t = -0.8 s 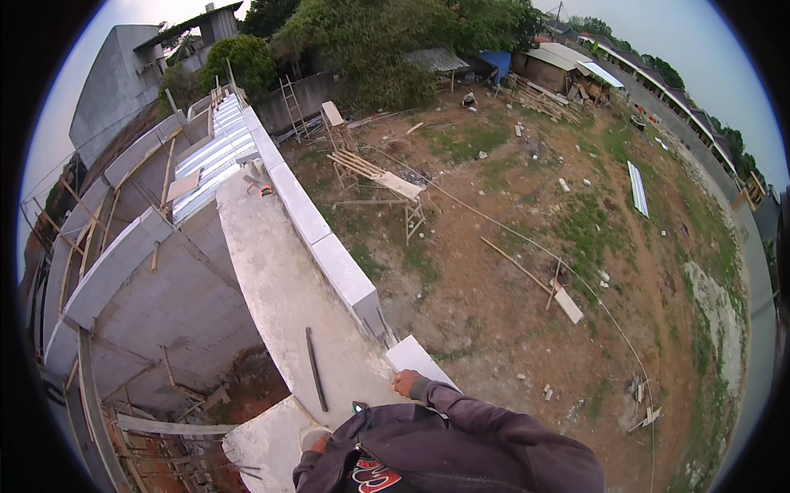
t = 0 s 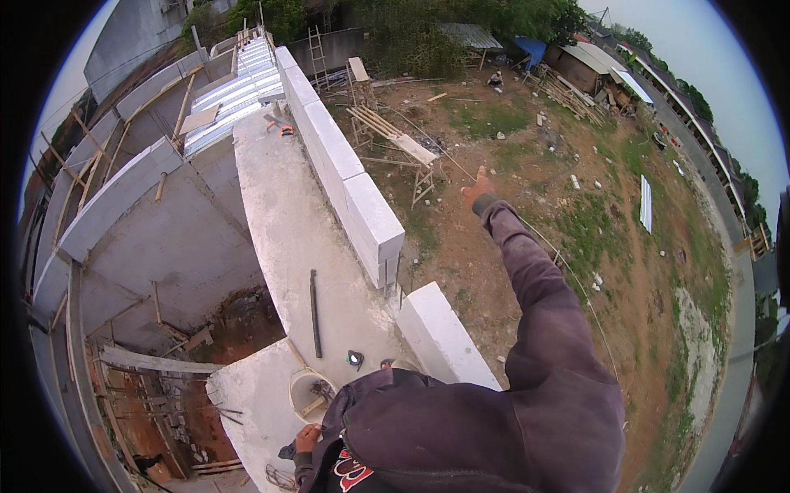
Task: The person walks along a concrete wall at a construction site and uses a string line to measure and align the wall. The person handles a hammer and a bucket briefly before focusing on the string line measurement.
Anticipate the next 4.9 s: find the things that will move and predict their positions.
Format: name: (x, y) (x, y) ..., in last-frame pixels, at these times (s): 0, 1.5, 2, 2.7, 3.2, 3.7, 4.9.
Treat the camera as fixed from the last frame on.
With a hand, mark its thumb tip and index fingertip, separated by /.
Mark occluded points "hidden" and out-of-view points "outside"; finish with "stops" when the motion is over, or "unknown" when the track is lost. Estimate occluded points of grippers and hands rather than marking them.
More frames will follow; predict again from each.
spool of white string line: hidden (365, 483) (349, 456) (358, 436) (354, 442) (354, 448) (360, 444)
hammer with wooden handle: hidden (308, 399) (310, 402) (323, 433) (328, 439) (331, 443) (331, 454)
left hand: (317, 428)/(320, 428) (356, 484)/(360, 478) (347, 459)/(351, 456) (347, 439)/(357, 429) (352, 444)/(353, 432) (353, 450)/(354, 438) (349, 441)/(338, 431)
right hand: (463, 193)/(485, 169) (342, 407)/(346, 403) (324, 402)/(326, 402) (341, 423)/(343, 419) (330, 393)/(329, 390) (339, 384)/(341, 383) (335, 412)/(344, 410)

